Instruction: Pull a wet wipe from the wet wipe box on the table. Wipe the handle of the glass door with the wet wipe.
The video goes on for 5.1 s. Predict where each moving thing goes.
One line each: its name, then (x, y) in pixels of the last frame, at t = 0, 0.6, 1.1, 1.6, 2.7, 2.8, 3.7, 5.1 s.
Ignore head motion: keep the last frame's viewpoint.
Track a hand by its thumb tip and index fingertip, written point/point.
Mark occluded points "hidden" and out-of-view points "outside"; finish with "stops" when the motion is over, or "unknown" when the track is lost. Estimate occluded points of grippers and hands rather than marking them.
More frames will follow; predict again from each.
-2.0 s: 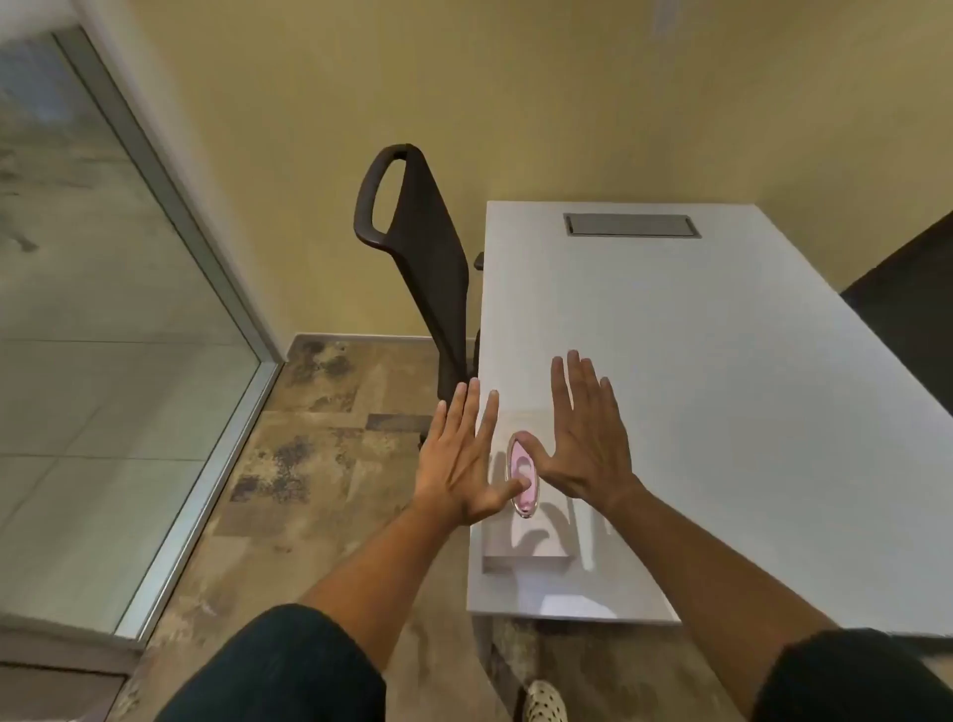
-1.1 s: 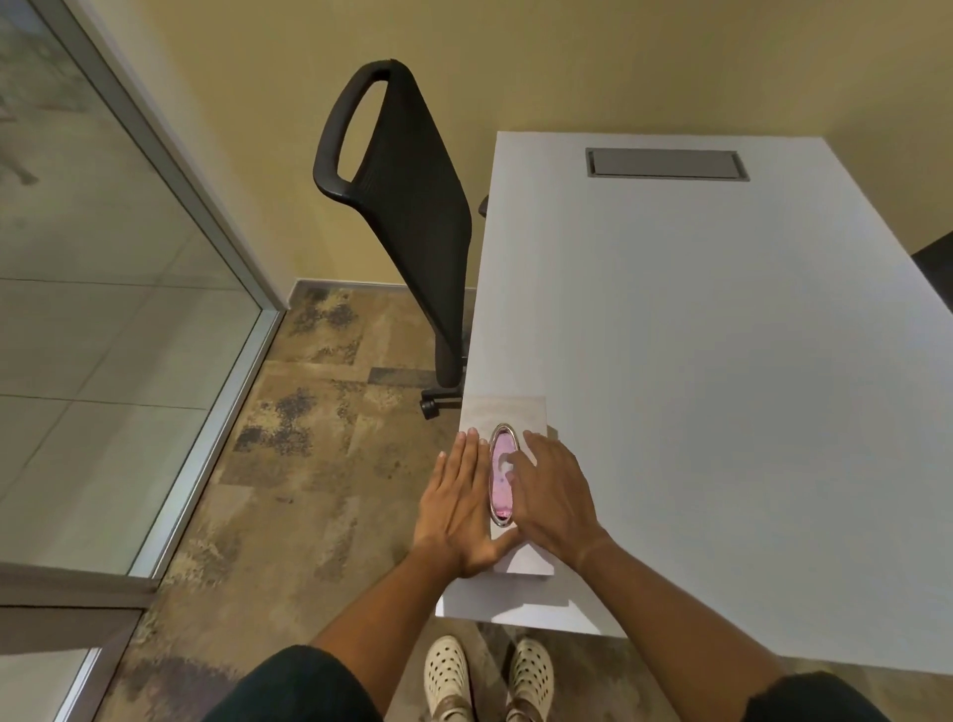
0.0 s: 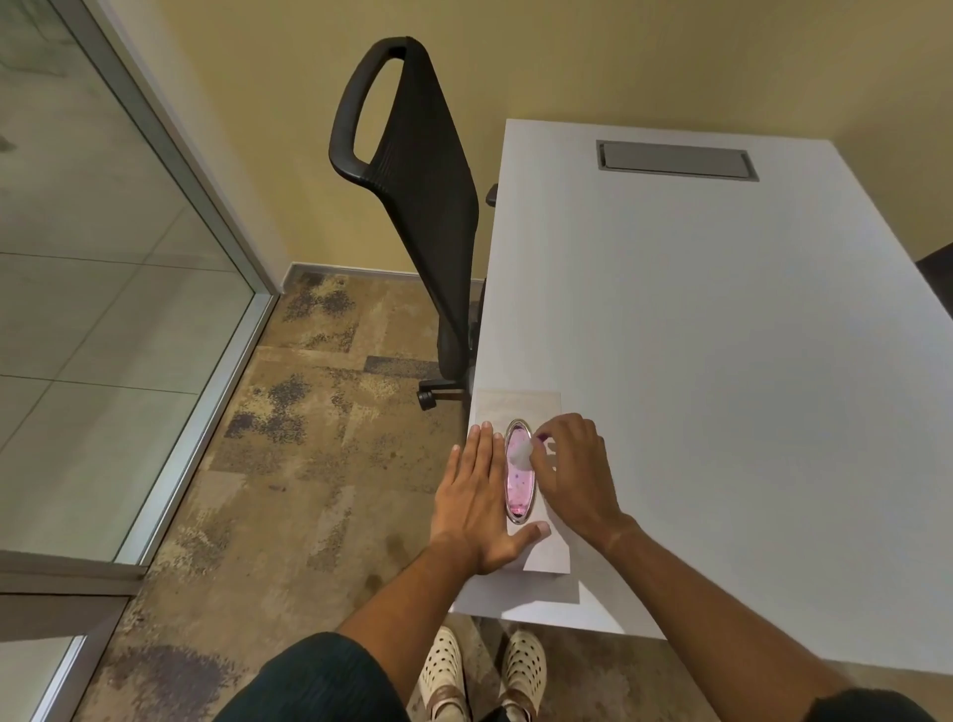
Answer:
white wet wipe: (526, 453) (557, 431) (552, 412) (471, 376) outside outside outside outside
left hand: (552, 520)/(503, 431) (551, 520)/(498, 433) (544, 513)/(491, 433) (475, 477)/(396, 399) outside outside outside unknown
right hand: (532, 441)/(538, 437) (596, 397)/(582, 396) (544, 402)/(559, 383) (490, 401)/(478, 359) outside outside outside outside

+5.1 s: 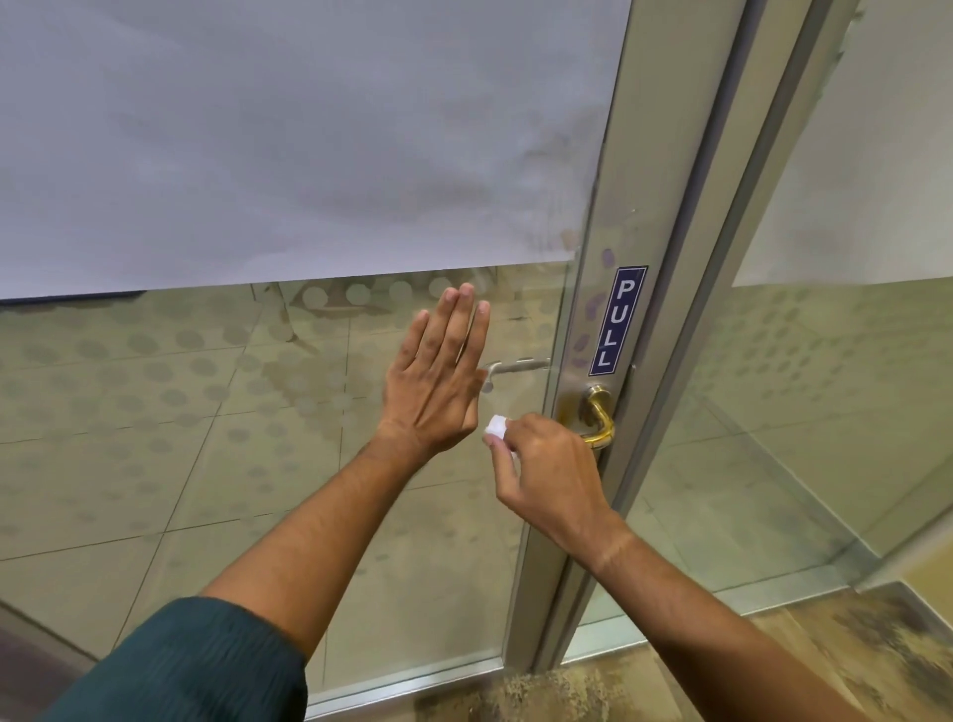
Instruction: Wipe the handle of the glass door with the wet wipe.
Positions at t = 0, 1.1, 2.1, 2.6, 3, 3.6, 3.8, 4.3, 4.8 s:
white wet wipe: (496, 427) (544, 440) (605, 417) (599, 456) (552, 464) (512, 479) (596, 478) (607, 410) (583, 470)
right hand: (495, 441)/(504, 441) (562, 464)/(539, 431) (597, 406)/(596, 408) (600, 442)/(592, 432) (557, 448)/(554, 443) (530, 477)/(519, 456) (611, 476)/(592, 451) (608, 405)/(607, 396) (591, 456)/(591, 441)

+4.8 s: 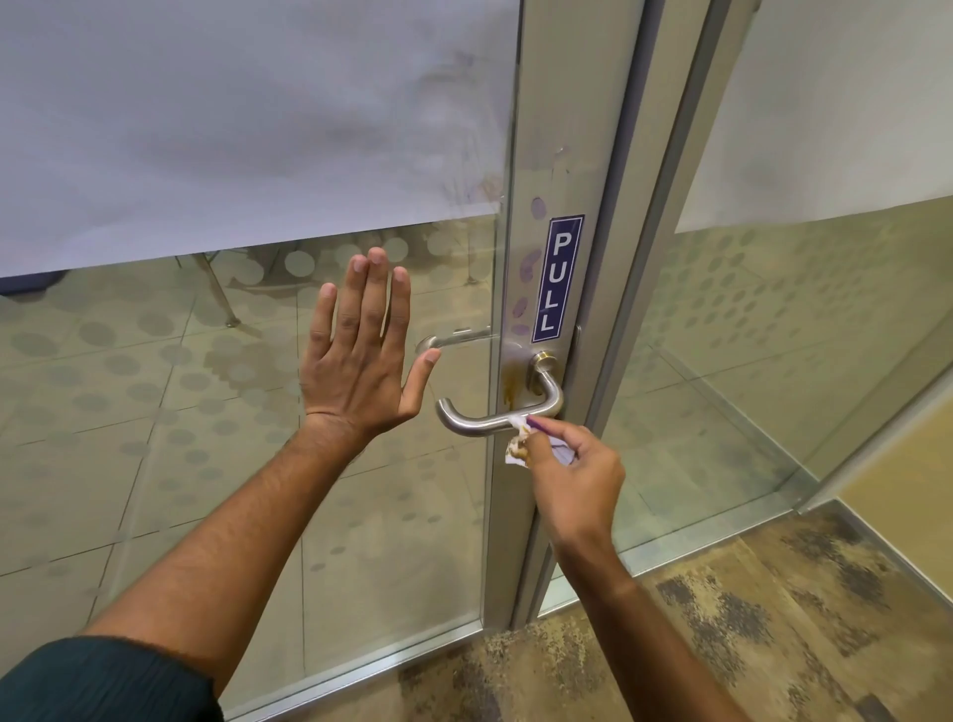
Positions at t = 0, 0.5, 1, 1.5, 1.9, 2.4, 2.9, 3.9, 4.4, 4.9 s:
white wet wipe: (530, 445) (546, 368) (558, 366) (542, 361) (571, 371) (552, 360) (559, 366) (551, 426) (563, 431) (502, 383)
right hand: (538, 429)/(536, 414) (556, 368)/(552, 350) (545, 365)/(558, 350) (544, 355)/(551, 349) (565, 360)/(564, 353) (562, 387)/(560, 352) (553, 388)/(564, 361) (546, 416)/(541, 413) (551, 432)/(552, 418) (478, 434)/(502, 385)

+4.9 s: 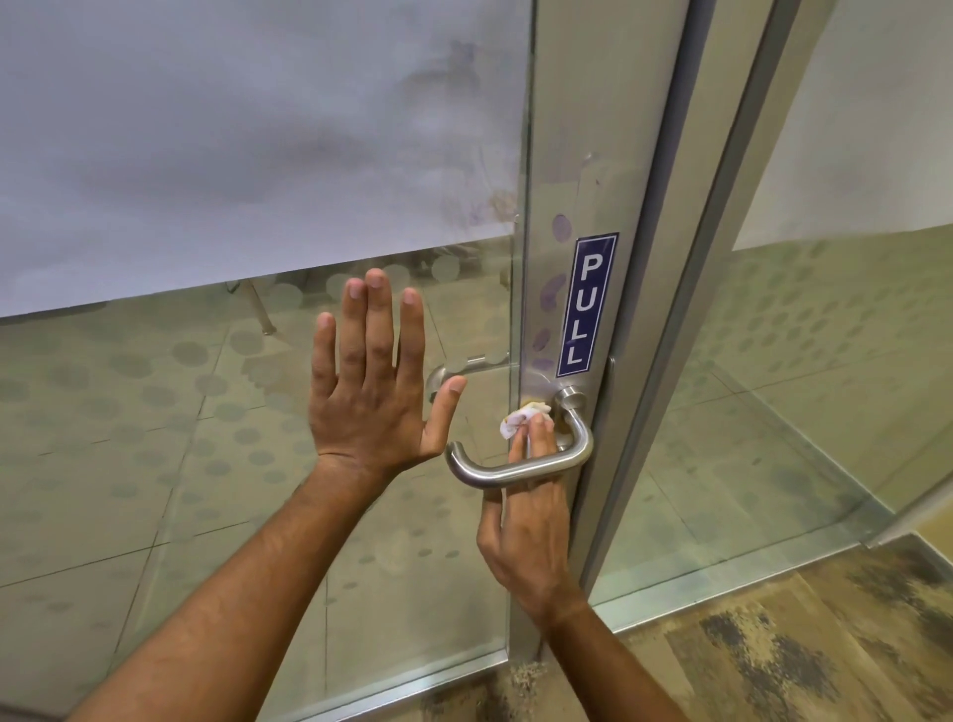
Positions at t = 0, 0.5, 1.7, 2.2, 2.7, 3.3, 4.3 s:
white wet wipe: (523, 420) (516, 412) (518, 401) (516, 424) (516, 435) (554, 437) (604, 408)
right hand: (495, 476)/(522, 422) (492, 470)/(523, 402) (484, 466)/(524, 397) (494, 483)/(524, 415) (510, 494)/(519, 429) (551, 447)/(557, 443) (584, 401)/(601, 392)

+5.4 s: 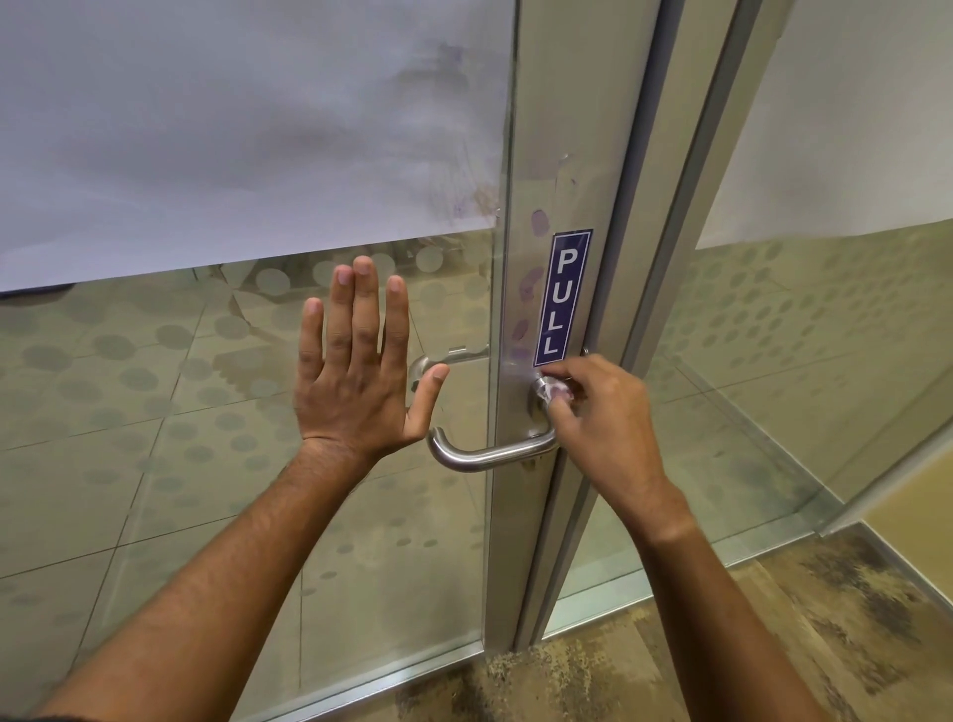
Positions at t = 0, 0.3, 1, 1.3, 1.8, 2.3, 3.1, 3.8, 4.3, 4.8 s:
white wet wipe: (554, 390) (545, 389) (540, 425) (520, 424) (515, 424) (564, 390) (513, 425) (508, 434) (607, 390) (593, 219)
left hand: (435, 350)/(381, 269) (434, 350)/(381, 266) (432, 349)/(377, 266) (433, 350)/(377, 265) (433, 350)/(380, 265) (434, 349)/(377, 266) (434, 349)/(376, 266) (433, 348)/(379, 264) (444, 362)/(392, 266) (464, 267)/(396, 124)
right hand: (550, 386)/(547, 367) (545, 399)/(547, 381) (559, 393)/(564, 390) (531, 426)/(538, 414) (532, 421)/(539, 420) (560, 414)/(578, 376) (504, 489)/(507, 433) (528, 469)/(525, 449) (613, 404)/(621, 378) (621, 246)/(626, 207)

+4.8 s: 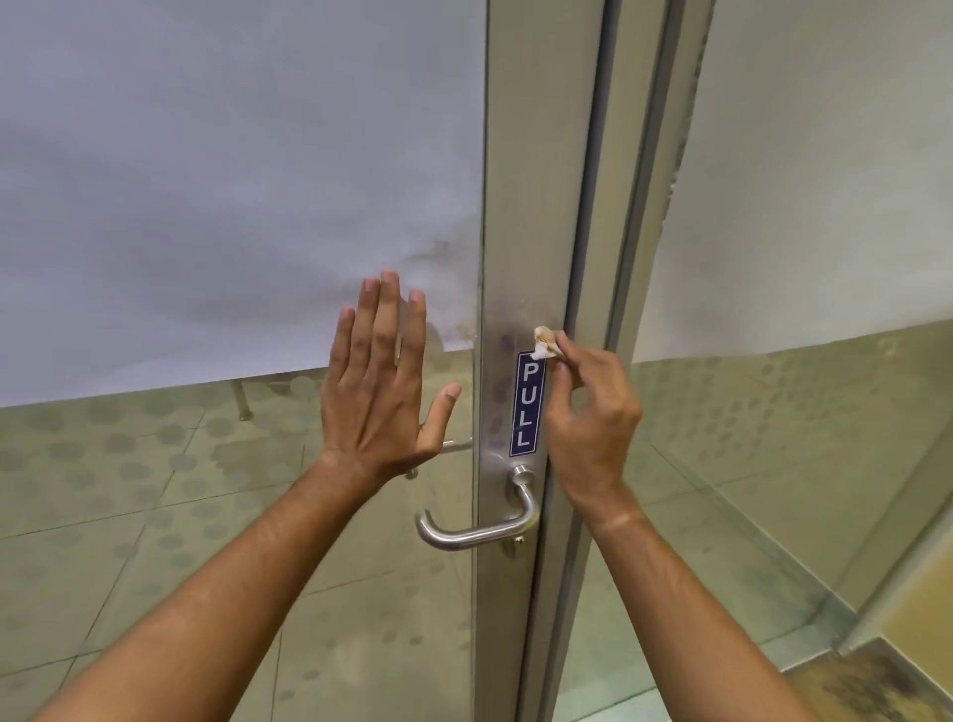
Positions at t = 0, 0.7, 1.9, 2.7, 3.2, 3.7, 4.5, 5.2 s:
white wet wipe: (545, 344) (498, 343) (496, 341) (499, 340) (493, 389) (491, 381) (504, 446) (492, 438)
right hand: (566, 363)/(568, 336) (503, 390)/(511, 344) (475, 418)/(504, 352) (485, 418)/(507, 352) (495, 454)/(502, 387) (489, 455)/(496, 391) (511, 499)/(509, 439) (488, 496)/(499, 436)

